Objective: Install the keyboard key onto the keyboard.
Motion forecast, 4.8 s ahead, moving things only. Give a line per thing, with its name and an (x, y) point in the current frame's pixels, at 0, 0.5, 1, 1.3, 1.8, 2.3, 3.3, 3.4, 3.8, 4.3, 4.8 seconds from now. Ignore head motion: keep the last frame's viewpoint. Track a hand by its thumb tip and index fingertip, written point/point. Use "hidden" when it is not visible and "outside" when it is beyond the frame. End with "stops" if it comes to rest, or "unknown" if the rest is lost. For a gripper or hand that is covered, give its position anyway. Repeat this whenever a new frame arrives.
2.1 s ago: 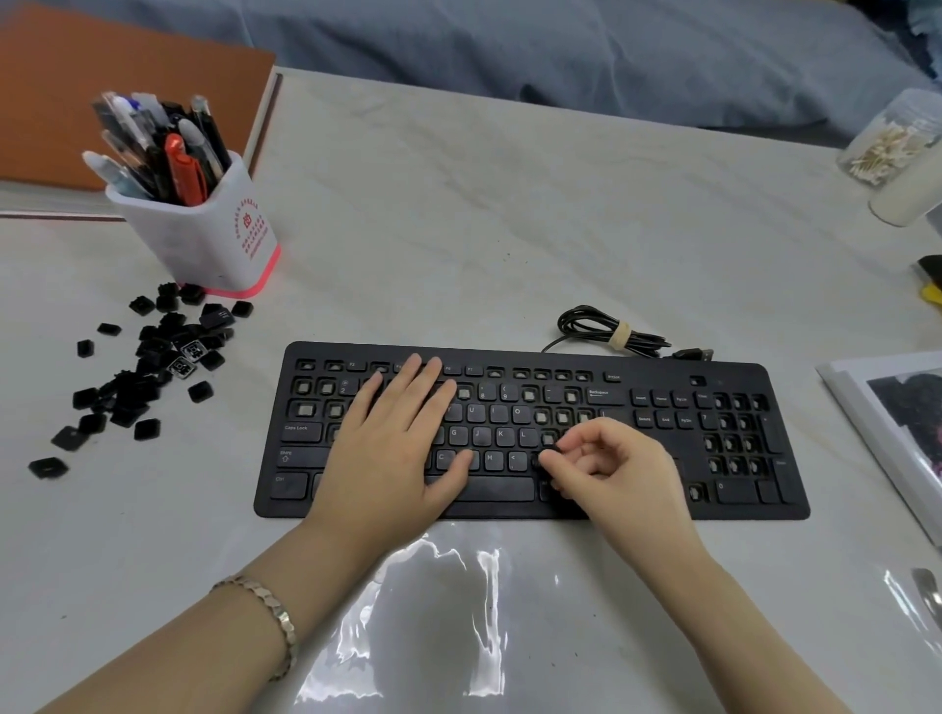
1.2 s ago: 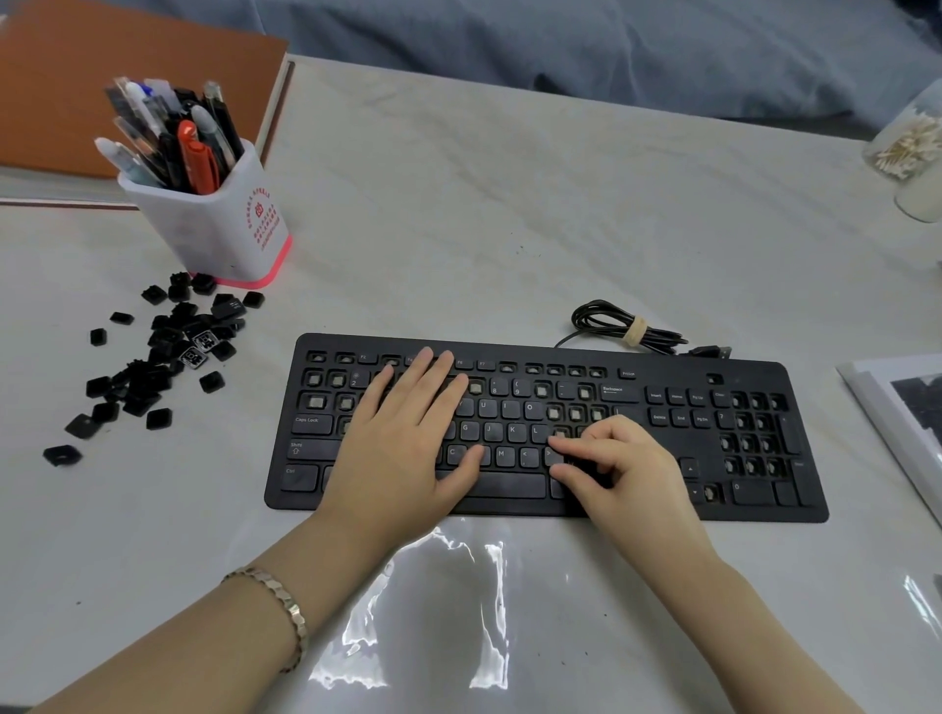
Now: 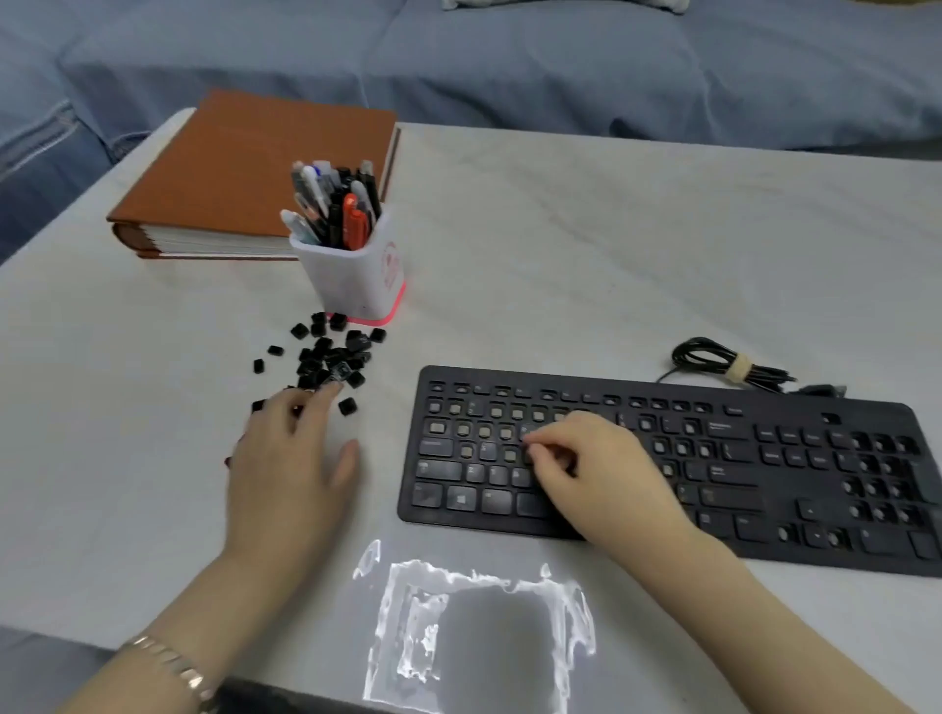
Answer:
black keycap: (311, 437) (305, 437) (357, 432) (440, 454) (628, 482) (908, 494) (892, 484) (915, 487) (916, 493) (919, 495) hidden
black keycap: (246, 457) (238, 453) (263, 438) (394, 448) (582, 468) (755, 475) (740, 474) (740, 474) (742, 474) (737, 474) (733, 473)
left hand: (351, 441)/(331, 395) (278, 449)/(271, 444) (314, 453)/(308, 421) (431, 465)/(439, 433) (581, 480)/(609, 471) (734, 489)/(746, 481) (719, 482)/(709, 474) (717, 483)/(710, 474) (715, 483)/(710, 474) (702, 488)/(716, 470) (714, 487)/(737, 457)
right hand: (530, 437)/(512, 431) (298, 451)/(309, 417) (366, 427)/(341, 430) (434, 444)/(436, 443) (625, 476)/(601, 458) (872, 503)/(894, 484) (868, 494)/(869, 472) (891, 495)/(890, 471) (890, 495)/(889, 469) (913, 521)/(893, 487) (847, 500)/(835, 465)

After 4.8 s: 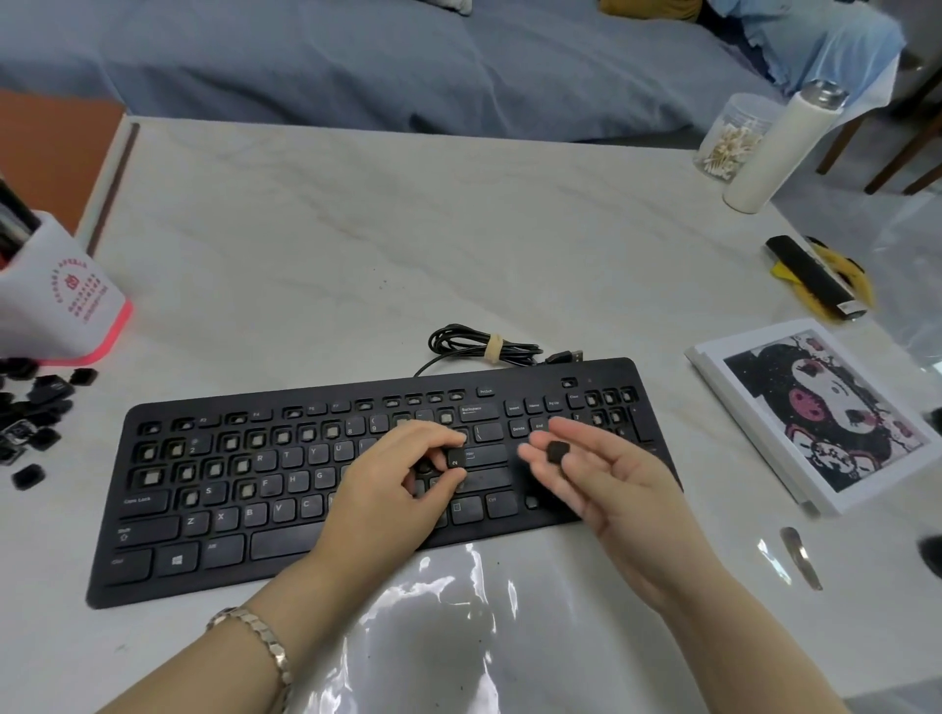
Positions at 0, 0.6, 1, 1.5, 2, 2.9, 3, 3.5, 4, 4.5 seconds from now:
black keycap: (558, 452) (499, 486) (528, 496) (628, 457) (614, 459) (618, 465) (618, 465) hidden hidden hidden
black keycap: hidden hidden hidden hidden hidden hidden hidden (561, 465) (563, 466) (580, 472)
left hand: (460, 472)/(470, 440) (487, 494)/(491, 416) (516, 506)/(507, 425) (459, 460)/(443, 419) stops
right hand: (561, 459)/(545, 429) (494, 498)/(484, 438) (527, 512)/(519, 487) (618, 468)/(612, 442) (610, 468)/(597, 439) (620, 478)/(607, 446) (620, 479)/(609, 446) (559, 459)/(539, 437) (579, 455)/(547, 449) (575, 482)/(566, 447)

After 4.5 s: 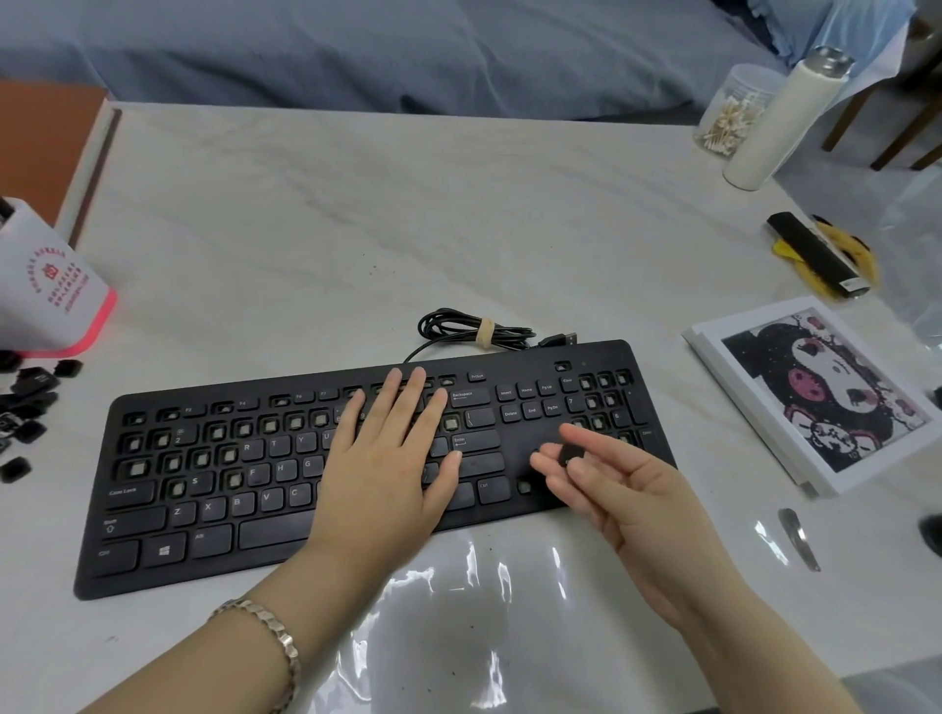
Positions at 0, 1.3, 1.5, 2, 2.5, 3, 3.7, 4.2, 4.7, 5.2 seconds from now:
black keycap: (571, 455) (595, 398) (594, 400) (597, 401) hidden hidden hidden hidden hidden hidden
black D keycap: hidden hidden hidden hidden hidden hidden outside (59, 459) (124, 457) (195, 455)
handful of black keycaps: hidden hidden hidden outside outside (11, 482) outside (52, 470) (126, 458) (112, 503)
left hand: (449, 447)/(432, 400) (449, 447)/(433, 398) (449, 448)/(433, 398) (449, 447)/(433, 402) (154, 482)/(188, 453) outside outside outside (70, 424)/(97, 403) (67, 467)/(103, 444)
right hand: (567, 465)/(557, 429) (580, 409)/(584, 392) (584, 407)/(580, 389) (595, 416)/(593, 394) (325, 424)/(320, 419) (20, 491)/(28, 476) (16, 442)/outside (6, 458)/outside (195, 443)/(159, 433) (159, 479)/(155, 452)

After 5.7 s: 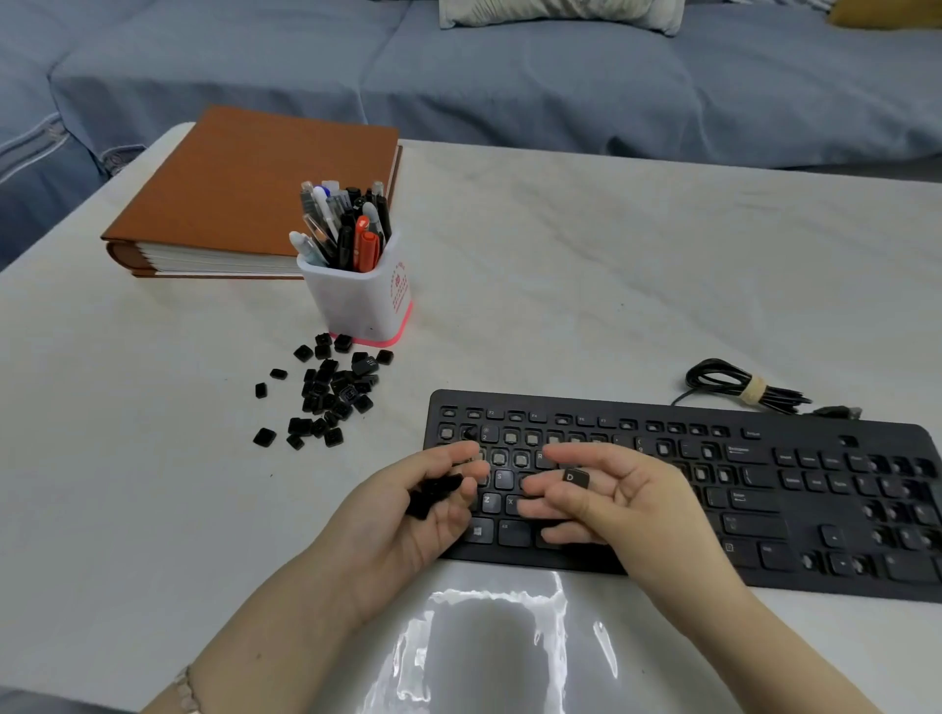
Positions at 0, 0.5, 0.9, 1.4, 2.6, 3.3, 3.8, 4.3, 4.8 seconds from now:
black D keycap: (575, 478) (643, 499) (630, 480) (538, 464) (527, 477) stops
handful of black keycaps: (431, 493) (459, 501) (420, 499) (410, 501) (416, 501) (405, 510) (415, 509) (407, 514) (404, 496)
black keycap: hidden hidden hidden hidden hidden hidden hidden (414, 484) (441, 471)
left hand: (462, 459)/(486, 453) (480, 478)/(506, 473) (440, 462)/(463, 466) (404, 452)/(439, 475) (404, 453)/(442, 477) (410, 487)/(443, 475) (414, 472)/(436, 482) (409, 487)/(436, 476) (435, 476)/(457, 445)
right hand: (538, 489)/(538, 452) (618, 507)/(607, 481) (611, 493)/(615, 468) (546, 457)/(521, 451) (519, 486)/(513, 465) (522, 475)/(514, 457) (518, 475)/(513, 458) (522, 478)/(519, 477) (538, 510)/(525, 478)

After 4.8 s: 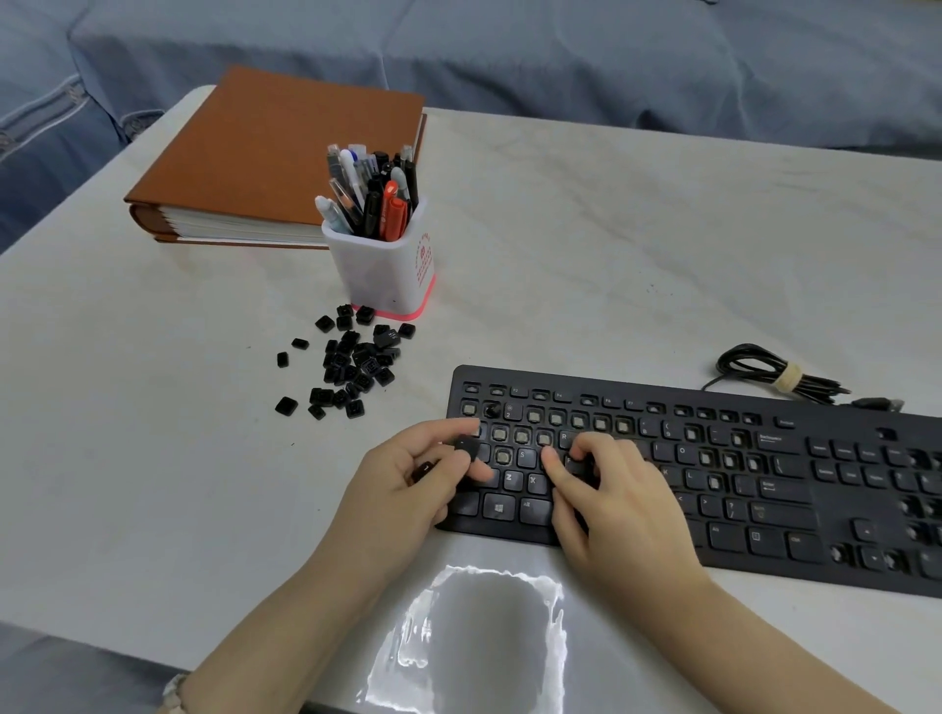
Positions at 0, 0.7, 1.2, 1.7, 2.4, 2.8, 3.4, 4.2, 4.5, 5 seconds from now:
black D keycap: (551, 459) hidden hidden (529, 458) stops
handful of black keycaps: (424, 471) (447, 487) (530, 500) hidden hidden hidden hidden hidden hidden hidden
black keycap: (467, 446) (519, 471) (599, 501) (858, 511) outside (938, 460) hidden hidden hidden hidden
black keycap: hidden hidden hidden hidden hidden (707, 491) (758, 509) (848, 539) (865, 510) (904, 450)
left hand: (461, 451)/(484, 420) (521, 485)/(549, 439) (592, 495)/(624, 477) (662, 473)/(683, 469) (691, 473)/(718, 499) (711, 489)/(725, 481) (788, 495)/(806, 554) (813, 519)/(842, 563) (702, 472)/(758, 475) (643, 465)/(689, 446)
right hand: (562, 490)/(548, 458) (529, 476)/(527, 456) (584, 522)/(604, 500) (838, 523)/(847, 506) outside/(931, 444) outside/(925, 454) (892, 493)/(868, 449) (841, 555)/(828, 514) (832, 510)/(861, 505) (898, 445)/(901, 430)

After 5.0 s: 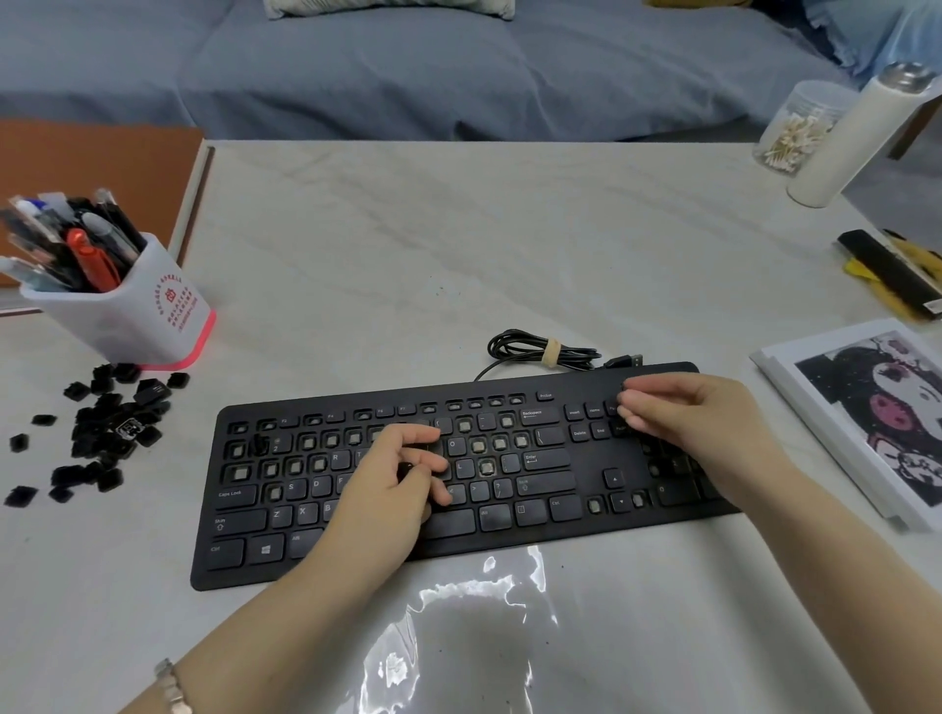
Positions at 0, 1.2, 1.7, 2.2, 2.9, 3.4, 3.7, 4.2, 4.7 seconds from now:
black keycap: hidden hidden (491, 450) (483, 462) (485, 466) (535, 455) (595, 485) (699, 453) (662, 468)
black keycap: hidden hidden hidden hidden hidden hidden (561, 485) (535, 474) (512, 464)
left hand: (412, 467)/(442, 439) (448, 444)/(469, 422) (510, 472)/(511, 434) (491, 472)/(497, 454) (495, 480)/(499, 459) (562, 470)/(550, 446) (627, 511)/(625, 477) (503, 482)/(548, 459) (525, 482)/(538, 448)
right hand: (620, 397)/(619, 383) (629, 388)/(621, 381) (636, 385)/(627, 379) (639, 381)/(628, 372) (661, 436)/(626, 396) (570, 434)/(566, 416) (603, 493)/(600, 474) (683, 464)/(687, 444) (649, 479)/(650, 458)

